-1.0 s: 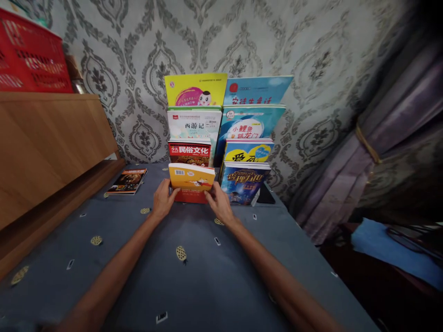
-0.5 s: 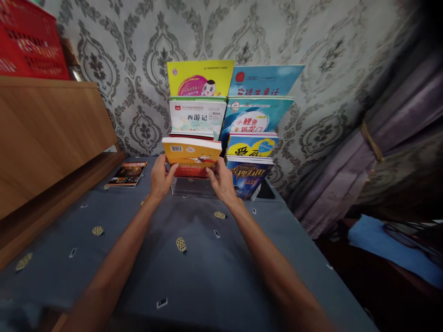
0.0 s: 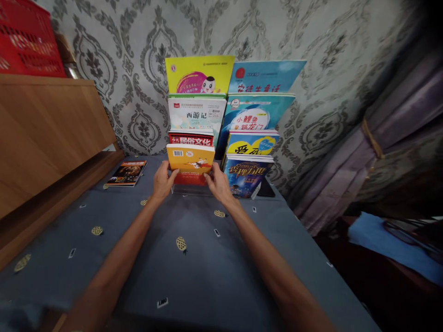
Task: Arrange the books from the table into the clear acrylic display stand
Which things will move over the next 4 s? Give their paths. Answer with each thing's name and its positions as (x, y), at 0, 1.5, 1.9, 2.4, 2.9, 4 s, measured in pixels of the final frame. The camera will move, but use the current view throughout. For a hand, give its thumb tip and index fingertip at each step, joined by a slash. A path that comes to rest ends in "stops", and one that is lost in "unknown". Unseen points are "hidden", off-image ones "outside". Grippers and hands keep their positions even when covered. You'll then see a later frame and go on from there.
yellow and orange book: (190, 166) (191, 172) stops
left hand: (177, 169)/(174, 168) (175, 171)/(174, 162) (175, 171)/(174, 163) (175, 170)/(173, 161) (170, 173)/(166, 163) (133, 181)/(131, 184)
right hand: (206, 174)/(204, 166) (208, 175)/(204, 173) (208, 175)/(204, 174) (208, 175)/(206, 170) (209, 181)/(212, 169) (201, 207)/(196, 199)

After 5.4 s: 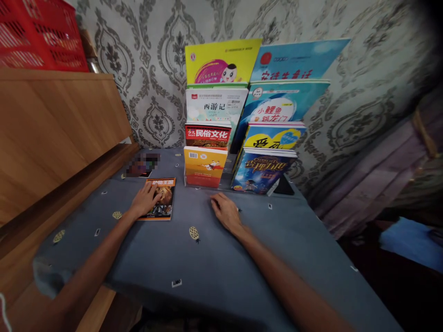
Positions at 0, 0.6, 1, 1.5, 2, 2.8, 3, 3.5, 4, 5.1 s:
black book with lion cover: (158, 199) (178, 221) (192, 229) (191, 229) (191, 229) (192, 228) (193, 228) (193, 229) (191, 228) (189, 228)
left hand: (159, 194)/(158, 184) (181, 214)/(177, 200) (196, 211)/(195, 206) (189, 207)/(190, 199) (189, 205)/(191, 199) (204, 213)/(211, 206) (205, 219)/(212, 212) (205, 252)/(216, 245) (199, 275)/(214, 262) (168, 237)/(174, 222)
right hand: (213, 201)/(207, 199) (210, 202)/(205, 200) (203, 209)/(197, 204) (204, 211)/(202, 204) (210, 208)/(204, 202) (214, 205)/(208, 194) (213, 206)/(207, 195) (213, 207)/(206, 198) (211, 209)/(206, 199) (179, 258)/(174, 241)

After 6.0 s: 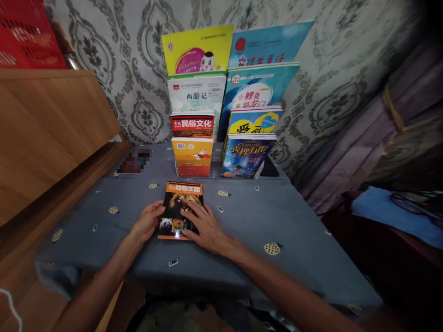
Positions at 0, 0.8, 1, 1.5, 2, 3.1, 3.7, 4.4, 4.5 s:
black book with lion cover: (181, 209) (191, 195) (186, 207) (188, 209) (188, 208) (186, 205) (187, 209) (182, 214) (184, 214)
left hand: (168, 208)/(167, 202) (165, 211)/(185, 205) (166, 225)/(184, 219) (172, 202)/(177, 195) (175, 197)/(181, 192) (199, 238)/(214, 230) (157, 222)/(163, 212) (187, 198)/(188, 190) (191, 196)/(189, 191)
right hand: (183, 230)/(179, 212) (222, 170)/(201, 182) (203, 192)/(206, 197) (208, 197)/(206, 194) (214, 189)/(210, 191) (213, 193)/(209, 190) (214, 194)/(209, 192) (198, 232)/(198, 226) (195, 230)/(195, 227)

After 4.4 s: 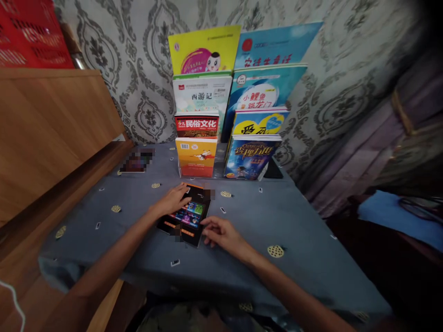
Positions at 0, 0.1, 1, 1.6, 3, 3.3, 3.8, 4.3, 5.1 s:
black book with lion cover: (185, 214) (186, 214) (186, 212) (186, 213) (187, 219) (187, 216) (186, 215) (191, 216) (199, 205)
left hand: (189, 198)/(190, 191) (193, 197)/(192, 191) (208, 199)/(202, 200) (206, 199)/(201, 201) (186, 240)/(189, 223) (185, 242)/(188, 223) (172, 229)/(172, 214) (167, 228)/(177, 217) (187, 202)/(188, 201)
right hand: (201, 232)/(201, 226) (198, 230)/(197, 227) (224, 188)/(219, 180) (215, 196)/(210, 193) (199, 250)/(193, 236) (197, 248)/(193, 243) (197, 250)/(192, 237) (200, 251)/(192, 229) (211, 227)/(203, 211)

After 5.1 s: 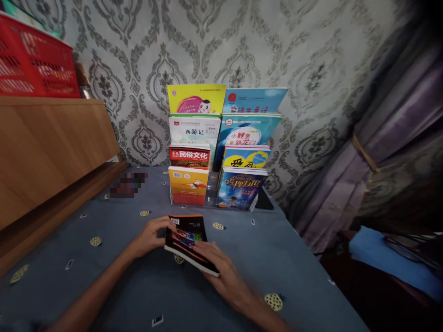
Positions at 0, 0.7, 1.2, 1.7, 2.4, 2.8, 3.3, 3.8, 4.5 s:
black book with lion cover: (188, 241) (186, 203) (188, 188) (185, 179) (188, 186) (188, 184) (189, 175) stops
left hand: (176, 237)/(176, 235) (168, 205)/(169, 215) (171, 188)/(173, 193) (169, 181)/(171, 188) (168, 181)/(172, 192) (169, 179)/(175, 188) (171, 171)/(178, 179) (171, 171)/(173, 182) (175, 175)/(175, 181)
right hand: (200, 269)/(192, 248) (199, 215)/(197, 207) (203, 196)/(200, 191) (201, 189)/(199, 188) (204, 189)/(201, 191) (205, 185)/(202, 193) (206, 179)/(204, 186) (207, 177)/(205, 185) (208, 178)/(205, 182)

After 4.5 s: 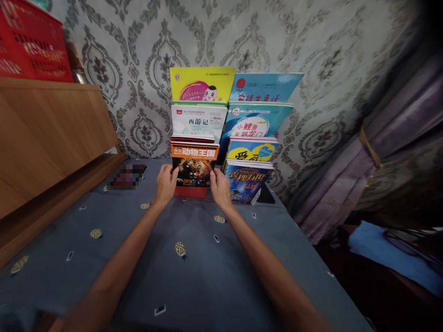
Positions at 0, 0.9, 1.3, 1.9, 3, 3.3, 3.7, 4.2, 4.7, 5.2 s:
black book with lion cover: (194, 166) (191, 166) (192, 171) (192, 174) (191, 175) (192, 180) stops
right hand: (211, 171)/(207, 175) (210, 173)/(207, 178) (209, 177)/(206, 182) (208, 178)/(206, 184) (207, 180)/(205, 184) (207, 184)/(208, 186) (209, 184)/(207, 183) (209, 183)/(207, 180) (209, 183)/(206, 180) (208, 182)/(211, 167)

